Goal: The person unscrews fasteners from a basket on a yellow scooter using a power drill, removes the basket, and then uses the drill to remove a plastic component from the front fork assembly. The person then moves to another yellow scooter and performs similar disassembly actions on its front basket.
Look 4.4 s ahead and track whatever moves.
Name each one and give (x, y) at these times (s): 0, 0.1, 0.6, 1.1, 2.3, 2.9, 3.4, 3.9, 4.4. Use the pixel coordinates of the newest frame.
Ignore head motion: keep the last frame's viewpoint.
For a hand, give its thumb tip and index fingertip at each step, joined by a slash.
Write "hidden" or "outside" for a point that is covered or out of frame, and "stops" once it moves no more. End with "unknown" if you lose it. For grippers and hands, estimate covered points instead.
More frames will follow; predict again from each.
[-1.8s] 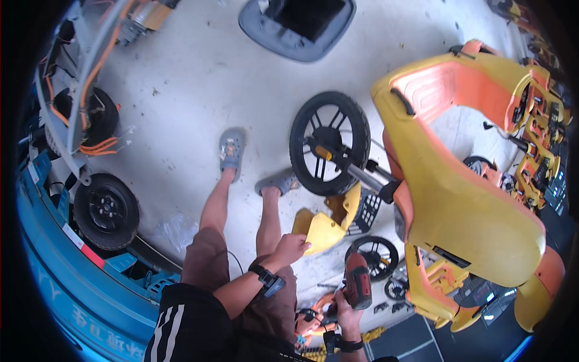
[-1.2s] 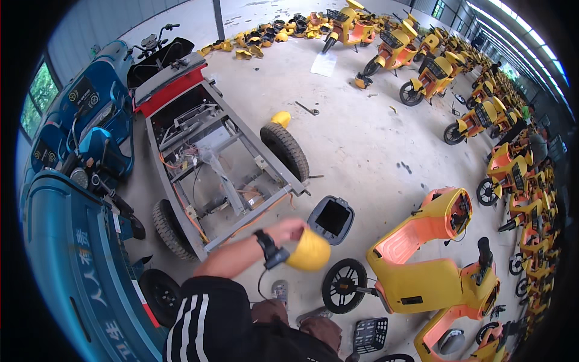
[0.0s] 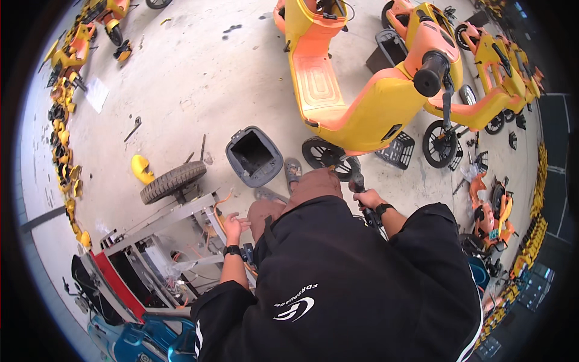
red and black power drill: (357, 184) (358, 187) (360, 228) (391, 176) (367, 149) (370, 181) (379, 174) stops
left hand: (239, 217)/(241, 214) (241, 213)/(243, 206) (247, 192)/(249, 191) (218, 182)/(220, 182) (241, 238)/(243, 238) (375, 182)/(371, 184) (382, 172)/(375, 170) stops
right hand: (356, 198)/(361, 203) (356, 203)/(361, 209) (352, 238)/(352, 240) (390, 178)/(383, 173) (369, 163)/(373, 158) (384, 189)/(381, 175) (394, 182)/(388, 164) stops

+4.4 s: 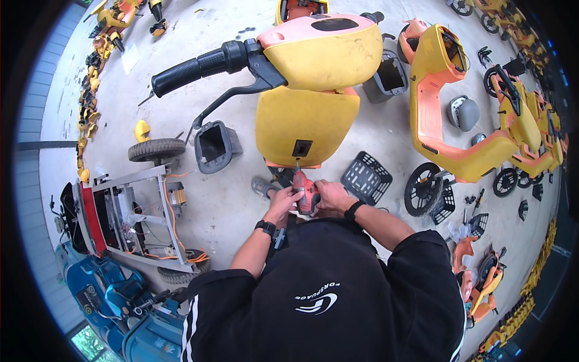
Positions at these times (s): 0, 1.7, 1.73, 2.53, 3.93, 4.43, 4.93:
gray plastic storage bin: (215, 147) (215, 147) (215, 147) (215, 147) (215, 147) (214, 149) (204, 124)
left hand: (304, 192)/(303, 189) (287, 164)/(297, 170) (288, 161)/(298, 168) (304, 160)/(304, 162) (230, 191)/(234, 191) (232, 170)/(232, 174) (202, 120)/(204, 120)
right hand: (319, 206)/(320, 189) (320, 206)/(319, 190) (322, 205)/(320, 188) (326, 204)/(321, 188) (266, 203)/(272, 207) (219, 182)/(226, 184) (217, 157)/(225, 158)

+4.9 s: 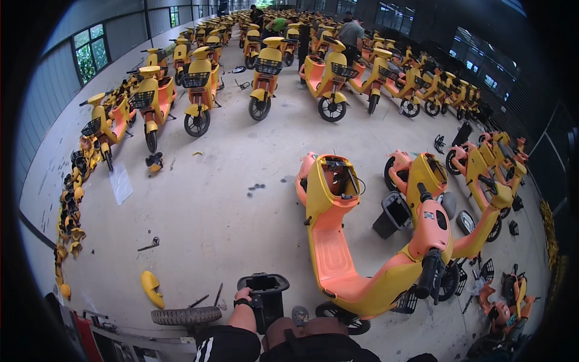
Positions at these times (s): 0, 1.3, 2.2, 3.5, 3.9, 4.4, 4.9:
red and black power drill: hidden hidden (182, 177) (125, 173) (115, 176) (108, 158) (100, 163)
gray plastic storage bin: (264, 294) (167, 261) (139, 245) (86, 217) (83, 206) (87, 185) (98, 177)
left hand: (252, 288)/(251, 288) (168, 277)/(170, 280) (139, 258)/(142, 260) (89, 228)/(89, 230) (80, 214)/(82, 216) (86, 191)/(87, 193) (94, 187)/(95, 189)
right hand: (305, 325)/(308, 324) (267, 166)/(273, 170) (179, 180)/(191, 178) (122, 176)/(128, 175) (111, 177)/(118, 177) (104, 161)/(108, 162) (94, 165)/(98, 164)

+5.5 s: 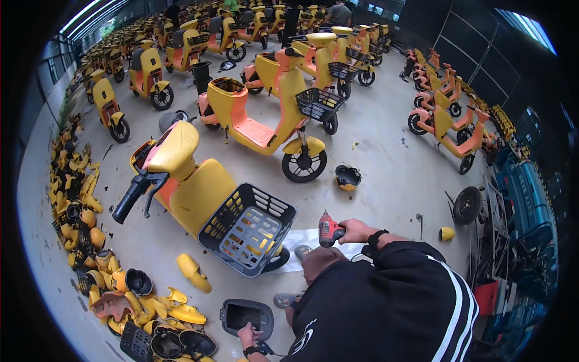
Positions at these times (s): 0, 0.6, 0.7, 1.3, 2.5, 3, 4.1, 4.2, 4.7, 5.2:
red and black power drill: (329, 231) (253, 251) (253, 251) (236, 179) (211, 182) (211, 180) (215, 175) (214, 174) (212, 167) (212, 161)
gray plastic storage bin: (246, 319) (240, 307) stops
yellow scooter with black basket: (204, 199) (204, 199) (204, 199) (204, 199) (192, 210) (193, 208) (191, 205) (192, 205) (191, 200) (193, 197)
left hand: (252, 325)/(257, 329) (252, 246)/(254, 248) (253, 244)/(253, 247) (167, 188)/(151, 175) (124, 187)/(115, 191) (126, 187)/(116, 191) (125, 187)/(114, 191) (125, 188)/(115, 191) (130, 189)/(117, 189) (183, 186)/(191, 184)
right hand: (342, 242)/(341, 230) (276, 247)/(255, 236) (276, 246)/(255, 235) (236, 194)/(229, 190) (213, 196)/(210, 193) (214, 196)/(207, 192) (212, 188)/(207, 188) (211, 186)/(206, 188) (208, 176)/(207, 179) (213, 170)/(210, 174)

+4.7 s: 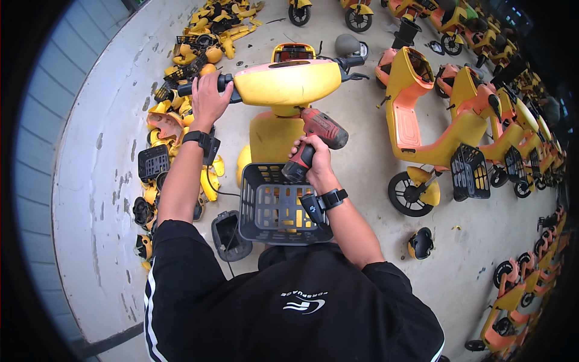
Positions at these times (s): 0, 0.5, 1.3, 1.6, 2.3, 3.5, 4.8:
red and black power drill: (320, 133) (328, 128) (338, 193) (355, 228) (333, 235) (328, 223) (322, 227)
yellow scooter with black basket: (277, 138) (283, 136) (283, 136) (283, 136) (283, 136) (286, 136) (289, 135)
left hand: (233, 82)/(221, 73) (290, 116)/(300, 120) (276, 150)/(280, 155) (216, 201)/(219, 201) (209, 214)/(211, 214) (228, 90)/(217, 79) (232, 73)/(227, 67)
right hand: (308, 137)/(305, 138) (319, 136)/(314, 136) (333, 214)/(328, 198) (353, 245)/(351, 236) (330, 249)/(338, 238) (325, 238)/(333, 228) (321, 241)/(331, 228)

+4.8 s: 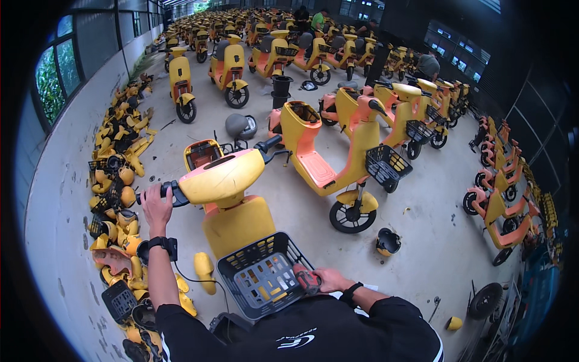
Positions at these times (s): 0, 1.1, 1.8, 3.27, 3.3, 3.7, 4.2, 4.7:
red and black power drill: (307, 280) (306, 283) (270, 287) (268, 281) stops
left hand: (170, 190)/(162, 186) (173, 202)/(161, 188) (266, 279)/(268, 279) (266, 270)/(266, 272) (265, 270)/(265, 272) (263, 268)/(263, 270) stops
right hand: (315, 289)/(315, 276) (315, 289)/(312, 276) (288, 288)/(276, 275) (289, 289)/(281, 272) (287, 288)/(280, 272) stops

